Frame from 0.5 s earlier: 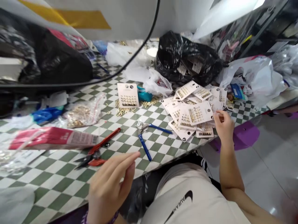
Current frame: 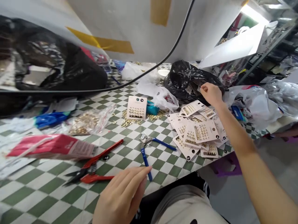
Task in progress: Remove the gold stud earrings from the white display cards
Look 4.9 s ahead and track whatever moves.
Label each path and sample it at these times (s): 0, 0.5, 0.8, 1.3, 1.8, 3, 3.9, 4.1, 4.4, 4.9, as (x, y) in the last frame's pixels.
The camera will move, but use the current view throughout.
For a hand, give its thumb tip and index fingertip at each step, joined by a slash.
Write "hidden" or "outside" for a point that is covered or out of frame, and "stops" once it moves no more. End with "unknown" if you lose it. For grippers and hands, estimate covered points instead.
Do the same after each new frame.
white earring display card: hidden (202, 87) (202, 84) (201, 77) (139, 148) (115, 148) (108, 147) (107, 148) (107, 148) (110, 147)
left hand: (144, 178)/(152, 170) (140, 180)/(152, 173) (133, 181)/(146, 174) (134, 170)/(138, 160) (134, 157)/(138, 148) (115, 164)/(115, 148) (113, 165)/(108, 152) (111, 165)/(107, 151) (110, 166)/(107, 150) (113, 164)/(109, 149)
right hand: (201, 90)/(201, 89) (201, 91)/(206, 85) (204, 86)/(205, 86) (212, 73)/(212, 75) (149, 118)/(150, 121) (158, 114)/(158, 116) (162, 115)/(162, 116) (162, 114)/(163, 115) (159, 110)/(161, 112) (150, 122)/(151, 119)

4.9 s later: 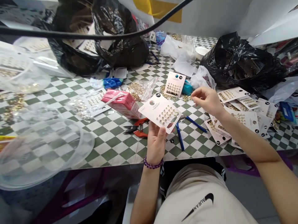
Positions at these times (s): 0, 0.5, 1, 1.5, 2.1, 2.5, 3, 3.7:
white earring display card: (160, 112) (163, 113) (164, 113) (163, 112) (164, 111) (165, 112) (162, 111) (153, 112)
left hand: (163, 126)/(157, 114) (167, 129)/(161, 114) (169, 129)/(164, 116) (167, 126)/(161, 115) (165, 124)/(162, 116) (165, 124)/(162, 116) (164, 124)/(159, 115) (160, 126)/(149, 116)
right hand: (191, 99)/(192, 97) (179, 123)/(176, 123) (179, 124)/(174, 124) (187, 110)/(184, 108) (192, 99)/(190, 99) (191, 98)/(188, 100) (189, 107)/(185, 107) (184, 108)/(183, 109)

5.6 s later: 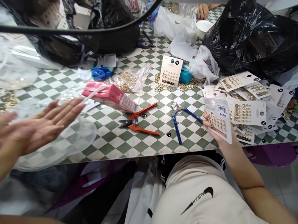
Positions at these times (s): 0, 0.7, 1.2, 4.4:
white earring display card: (218, 119) (221, 118) (217, 120) (214, 127)

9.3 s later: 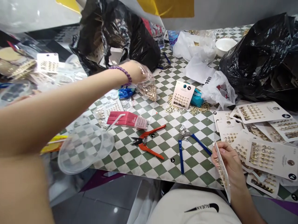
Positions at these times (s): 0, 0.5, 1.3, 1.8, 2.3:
clear plastic bag of gold earrings: (147, 86) (150, 88) (152, 89) (153, 93) hidden
left hand: (149, 77)/(145, 76) (154, 94)/(157, 84) (154, 97)/(161, 89) (156, 93)/(156, 91) unknown

